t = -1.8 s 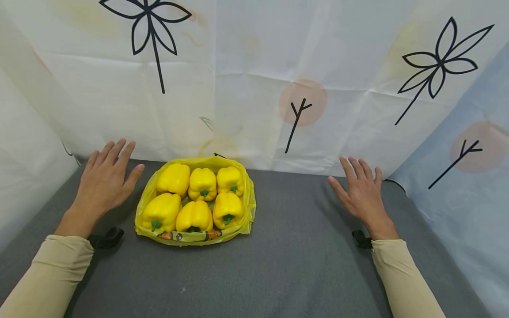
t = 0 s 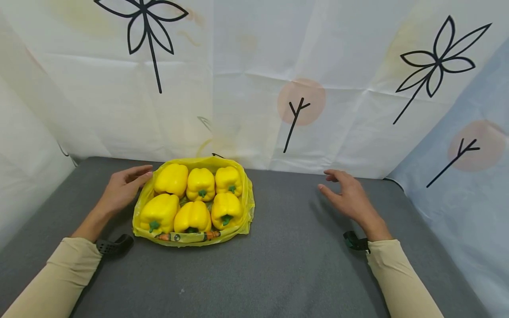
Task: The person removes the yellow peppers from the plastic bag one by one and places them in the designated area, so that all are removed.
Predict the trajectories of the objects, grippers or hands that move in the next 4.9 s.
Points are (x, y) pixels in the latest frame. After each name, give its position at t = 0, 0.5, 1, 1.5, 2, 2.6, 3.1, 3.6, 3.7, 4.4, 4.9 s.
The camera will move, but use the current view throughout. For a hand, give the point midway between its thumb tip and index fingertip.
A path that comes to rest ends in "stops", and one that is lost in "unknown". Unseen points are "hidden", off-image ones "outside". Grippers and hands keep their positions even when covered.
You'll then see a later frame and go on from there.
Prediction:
left hand: (148, 170) (152, 174) (152, 177) stops
right hand: (322, 179) (315, 181) (311, 182) (307, 183) (298, 186) (291, 190) (284, 191) (265, 196) (260, 197) (239, 199) (233, 199)

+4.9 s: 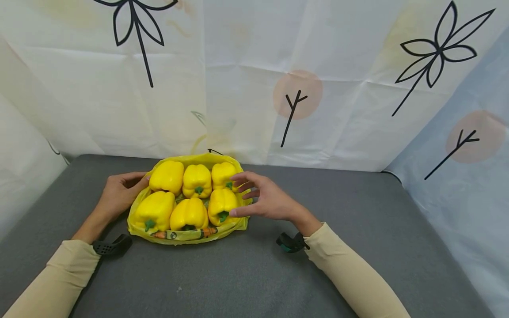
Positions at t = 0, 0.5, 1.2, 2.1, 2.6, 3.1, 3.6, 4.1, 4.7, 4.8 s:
right hand: (230, 197) (225, 198) (223, 200) (219, 202) (217, 202) stops

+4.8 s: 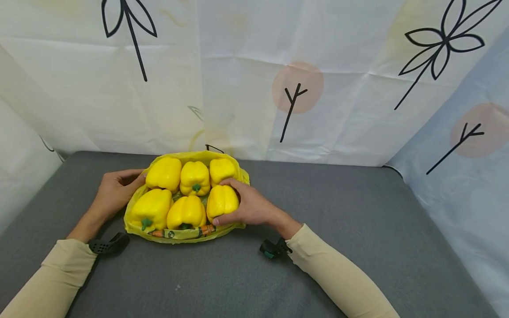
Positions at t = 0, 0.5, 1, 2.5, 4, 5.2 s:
yellow bell pepper: (223, 202) (223, 202) (223, 202) (253, 171) (270, 167) (271, 171)
right hand: (214, 203) (213, 203) (213, 200) (244, 171) (263, 163) (266, 167)

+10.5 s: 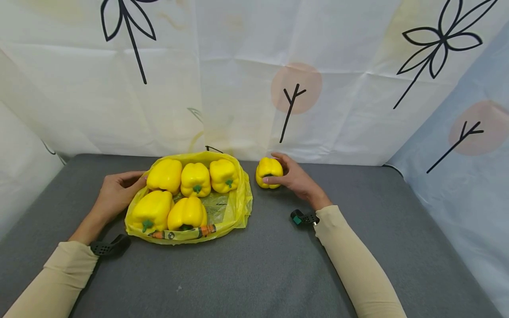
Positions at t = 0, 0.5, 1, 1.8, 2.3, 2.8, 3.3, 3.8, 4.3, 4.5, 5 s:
right hand: (267, 165) (267, 163) (268, 162) (270, 156) (266, 156) (256, 160) (246, 166) (231, 167) (214, 174) (211, 177) (202, 185)

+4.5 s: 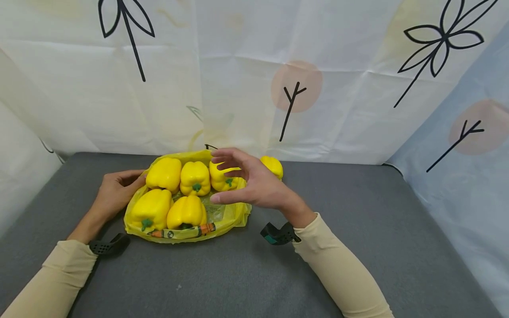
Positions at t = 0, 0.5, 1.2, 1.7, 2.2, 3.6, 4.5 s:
right hand: (211, 176) (202, 184) (190, 199) (187, 207) (188, 207) (184, 212) (185, 207)

